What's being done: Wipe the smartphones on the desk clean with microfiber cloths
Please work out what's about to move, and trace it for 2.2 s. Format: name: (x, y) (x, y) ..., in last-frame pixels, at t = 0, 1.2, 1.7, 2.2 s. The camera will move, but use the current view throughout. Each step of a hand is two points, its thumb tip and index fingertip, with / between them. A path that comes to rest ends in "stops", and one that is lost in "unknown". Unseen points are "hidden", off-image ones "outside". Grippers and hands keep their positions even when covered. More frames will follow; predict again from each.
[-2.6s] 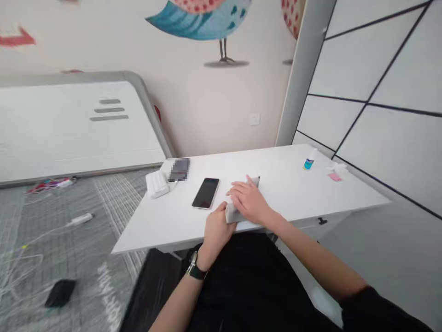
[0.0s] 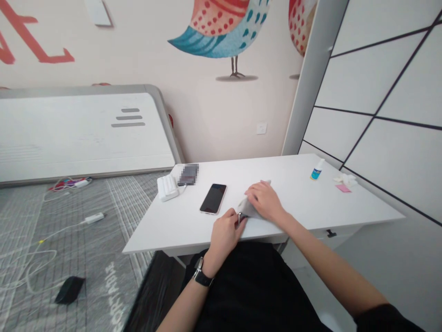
white-backed smartphone: (247, 208) (252, 197) hidden hidden
gray microfiber cloth: (249, 207) (253, 188) (263, 187) (255, 202)
left hand: (242, 221)/(239, 229) (252, 205)/(248, 199) (252, 210)/(255, 207) (252, 211)/(255, 210)
right hand: (246, 197)/(244, 202) (266, 179)/(247, 185) (246, 191)/(244, 196) (252, 182)/(250, 194)

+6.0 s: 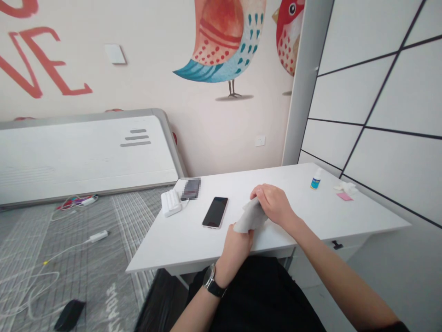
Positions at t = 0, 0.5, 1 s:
gray microfiber cloth: (251, 217) (243, 243) (251, 213)
right hand: (253, 195)/(248, 207) (241, 210)/(241, 215) (259, 196)/(246, 199)

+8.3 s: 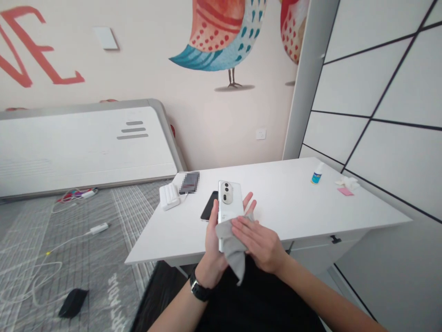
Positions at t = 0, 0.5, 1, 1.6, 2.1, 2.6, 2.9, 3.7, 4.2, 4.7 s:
white-backed smartphone: (230, 214) (244, 197) (244, 201) stops
black smartphone with pale pink edges: (211, 206) (211, 206) (211, 206) (211, 206) (245, 229) (245, 237) (245, 239) (244, 241) (244, 247) (244, 245)
gray microfiber cloth: (235, 244) (293, 199) (300, 198) stops
clear phone case: (211, 206) (211, 206) (211, 206) (211, 206) (245, 229) (245, 237) (245, 239) (244, 241) (244, 247) (244, 245)
left hand: (221, 199)/(249, 196) (250, 198)/(242, 182) (252, 197)/(238, 191) (213, 216)/(205, 201) (247, 243)/(242, 211) (247, 250)/(245, 219) (246, 253)/(244, 221) (245, 256)/(244, 224) (242, 264)/(246, 228) (244, 261)/(248, 226)
right hand: (244, 251)/(229, 234) (287, 200)/(291, 187) (281, 207)/(282, 200) (285, 208)/(280, 204) (258, 216)/(249, 212) (261, 232)/(252, 225) (262, 234)/(252, 227) (261, 237)/(252, 228) (263, 239)/(254, 232) (264, 241)/(262, 223)

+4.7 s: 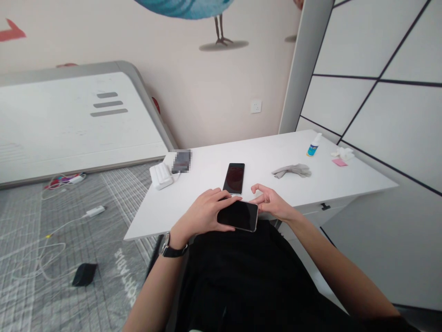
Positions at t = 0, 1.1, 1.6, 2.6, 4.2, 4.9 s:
black smartphone with pale pink edges: (237, 215) (235, 195) (235, 196) (234, 197) (199, 194) (199, 194)
gray microfiber cloth: (291, 171) (291, 171) (291, 171) (291, 171) (267, 198) (257, 199)
clear phone case: (237, 215) (236, 198) (236, 198) (236, 199) (247, 199) (250, 200)
left hand: (238, 230)/(242, 199) (238, 207)/(234, 180) (239, 208)/(234, 180) (238, 208)/(233, 183) (256, 216)/(248, 196) (250, 220)/(235, 196)
right hand: (257, 211)/(255, 195) (249, 204)/(242, 194) (249, 203)/(241, 193) (247, 200)/(241, 194) (274, 183)/(271, 194) unknown

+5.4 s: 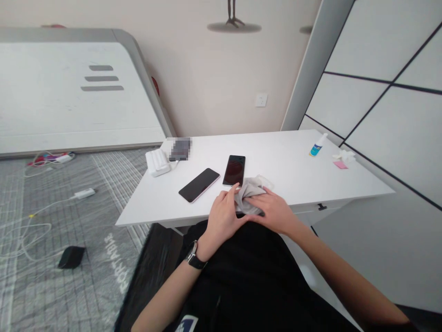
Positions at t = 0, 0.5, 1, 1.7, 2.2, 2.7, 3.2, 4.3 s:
gray microfiber cloth: (249, 196) (250, 194) (255, 184) (247, 194) (255, 182) (245, 200) (251, 189) (256, 182)
clear phone case: (256, 190) (248, 200) (248, 196) (253, 190) (249, 196) (256, 191) (248, 198) (250, 195)
right hand: (245, 213)/(244, 198) (245, 216)/(248, 197) (246, 209)/(249, 191) (242, 214)/(245, 191) (247, 206)/(248, 187) (247, 214)/(245, 192) (248, 209)/(248, 192) (254, 206)/(252, 190)

